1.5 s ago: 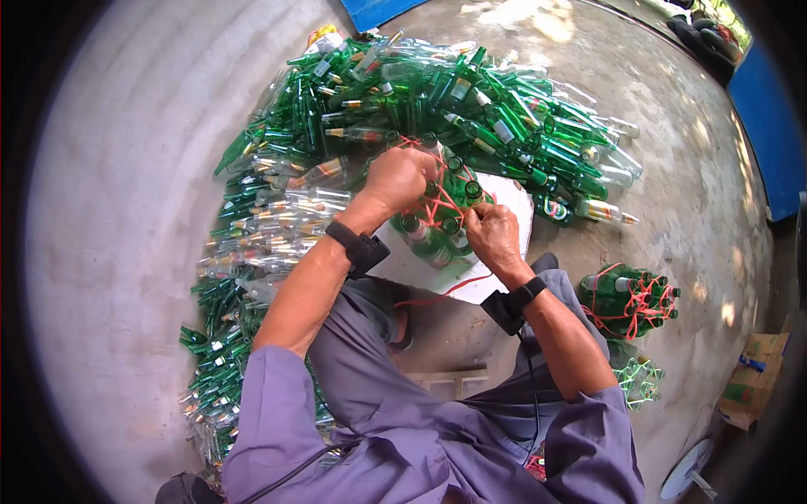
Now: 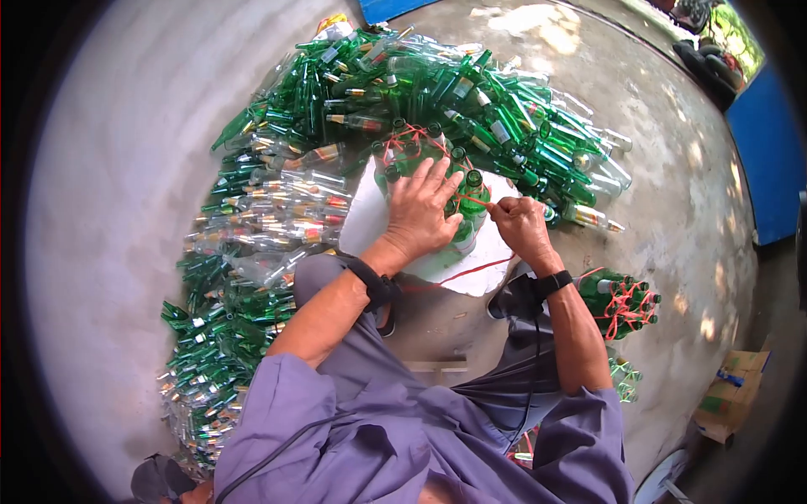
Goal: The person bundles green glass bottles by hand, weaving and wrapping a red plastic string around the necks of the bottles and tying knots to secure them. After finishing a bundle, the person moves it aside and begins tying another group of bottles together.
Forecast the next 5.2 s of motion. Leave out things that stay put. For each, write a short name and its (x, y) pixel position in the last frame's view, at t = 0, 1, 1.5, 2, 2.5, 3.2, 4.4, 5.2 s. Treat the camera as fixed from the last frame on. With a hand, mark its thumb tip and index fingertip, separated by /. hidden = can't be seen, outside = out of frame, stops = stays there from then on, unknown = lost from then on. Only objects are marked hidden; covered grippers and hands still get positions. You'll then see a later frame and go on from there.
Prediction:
bundle of green glass bottles: (429, 185) (418, 174) (422, 176) (429, 177) (440, 190) (434, 190) (446, 191) (444, 189)
red plastic string: (480, 202) (472, 167) (476, 168) (469, 186) (457, 221) stops
left hand: (457, 217)/(459, 175) (454, 216)/(453, 178) (456, 216)/(454, 180) (441, 221)/(458, 184) (412, 226)/(441, 212) (417, 226)/(441, 212) (426, 219)/(431, 210) (441, 204)/(442, 203)
right hand: (489, 204)/(497, 214) (473, 166)/(481, 168) (473, 168)/(470, 177) (471, 189)/(472, 202) (458, 227)/(471, 234) (457, 216)/(466, 232) (452, 218)/(464, 237) (455, 216)/(477, 208)

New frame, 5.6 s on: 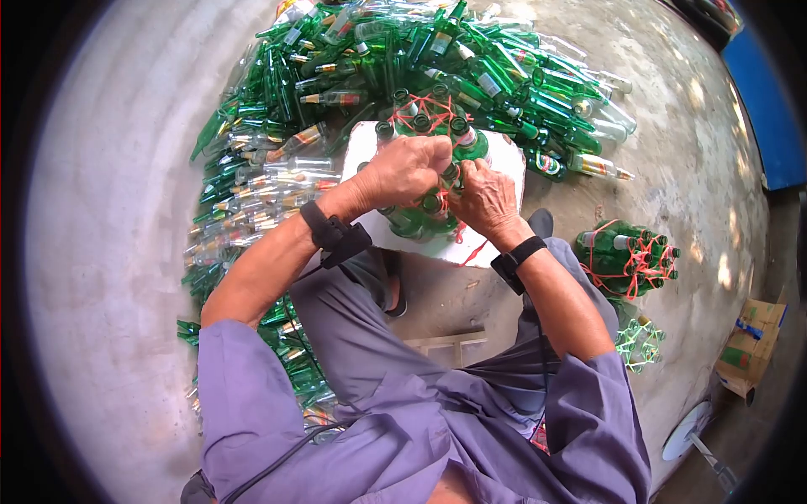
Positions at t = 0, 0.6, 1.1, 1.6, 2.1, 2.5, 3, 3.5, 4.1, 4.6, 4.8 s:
red plastic string: (444, 186) (430, 184) (424, 180) (423, 179) (431, 185) (436, 189) (445, 194) (468, 202) (476, 197) (482, 207) (486, 213)
left hand: (425, 172)/(431, 169) (406, 182)/(407, 175) (393, 165)/(391, 162) (389, 162)/(386, 158) (401, 149)/(399, 147) (407, 153)/(402, 147) (398, 159)/(396, 154) (452, 211)/(443, 157) (448, 208)/(446, 160) (478, 248)/(480, 211) (485, 231)/(484, 206)
right hand: (446, 189)/(467, 175) (443, 188)/(467, 177) (450, 192)/(462, 167) (451, 191)/(459, 201) (458, 196)/(464, 209) (464, 206)/(468, 213) (474, 212)/(481, 218) (489, 207)/(499, 216) (500, 203)/(512, 211) (500, 208)/(508, 218) (495, 216)/(504, 226)

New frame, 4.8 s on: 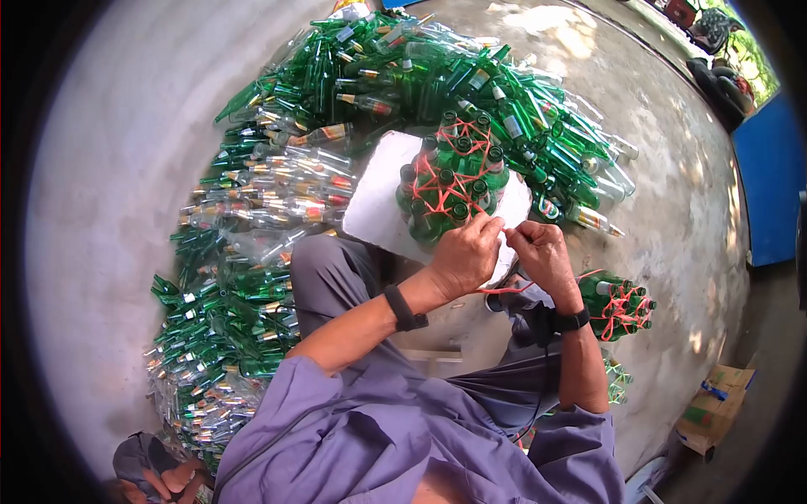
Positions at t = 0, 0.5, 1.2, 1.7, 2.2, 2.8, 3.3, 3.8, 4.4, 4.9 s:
red plastic string: (502, 228) (481, 213) (476, 209) (473, 205) (472, 205) (466, 201) (464, 205) (435, 196) (428, 194) (429, 176)
left hand: (499, 243)/(503, 221) (498, 238)/(501, 235) (468, 236)/(473, 208) (474, 213)/(469, 189) (474, 212)/(469, 191) (431, 241)/(416, 195) (429, 222)/(413, 190) (408, 179)/(404, 157) (417, 197)/(423, 179) (420, 187)/(421, 186)
right hand: (509, 232)/(513, 243) (484, 210)/(486, 224) (476, 206)/(480, 221) (480, 200)/(486, 213) (486, 196)/(492, 179) (478, 205)/(494, 188) (472, 209)/(477, 216) (433, 209)/(441, 216) (430, 197)/(430, 201) (429, 181)/(431, 192)

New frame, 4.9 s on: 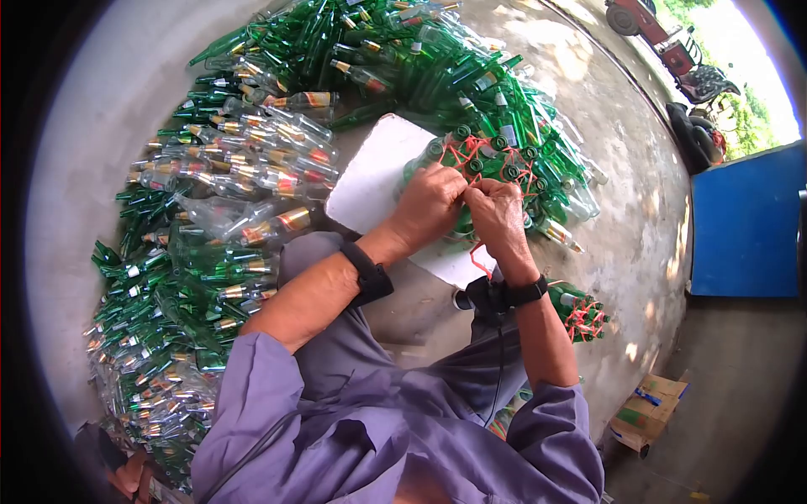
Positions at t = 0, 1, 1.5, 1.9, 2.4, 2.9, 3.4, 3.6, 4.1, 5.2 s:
bundle of green glass bottles: (472, 179) (469, 188) (469, 185) (472, 186) (469, 185) (470, 182) (470, 184) (472, 184) (488, 185) (493, 179)
right hand: (471, 191)/(467, 201) (495, 188)/(483, 198) (480, 172)/(478, 175) (484, 178)/(490, 179) (476, 176)/(492, 179) (481, 192)/(486, 195) (478, 187)/(488, 195) (481, 188)/(492, 196) (481, 195)/(472, 193) (471, 200)/(461, 198)

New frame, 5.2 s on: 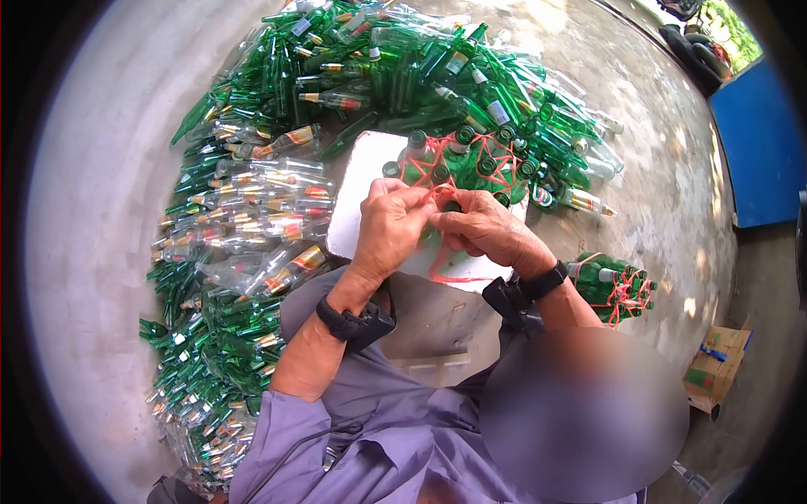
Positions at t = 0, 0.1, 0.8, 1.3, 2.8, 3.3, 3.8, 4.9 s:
right hand: (434, 218)/(428, 217) (432, 218)/(427, 217) (431, 218)/(439, 204) (443, 226)/(468, 198) (442, 216)/(429, 209) (437, 218)/(433, 212) (435, 217)/(434, 206) (444, 199)/(441, 202)

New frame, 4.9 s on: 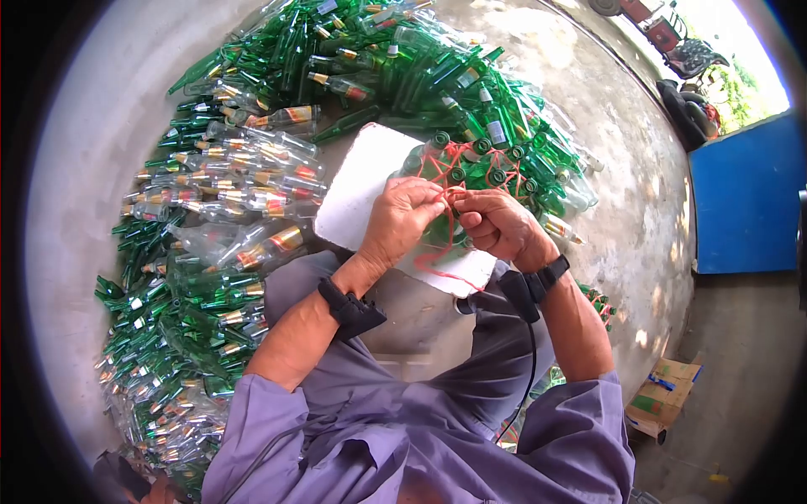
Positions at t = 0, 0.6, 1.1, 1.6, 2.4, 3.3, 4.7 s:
bundle of green glass bottles: (463, 188) (459, 192) (457, 190) (455, 190) (449, 190) (440, 195) (453, 191)
left hand: (436, 209)/(440, 200) (436, 199)/(443, 194) (439, 197)/(444, 193) (438, 196)/(442, 195) (439, 194)/(442, 195) (439, 195)/(443, 194) (433, 189)/(427, 195)
right hand: (462, 199)/(459, 200) (457, 205)/(455, 217) (455, 196)/(452, 214) (458, 196)/(472, 205) (471, 191)/(486, 191) (450, 189)/(482, 181) (452, 199)/(462, 203)

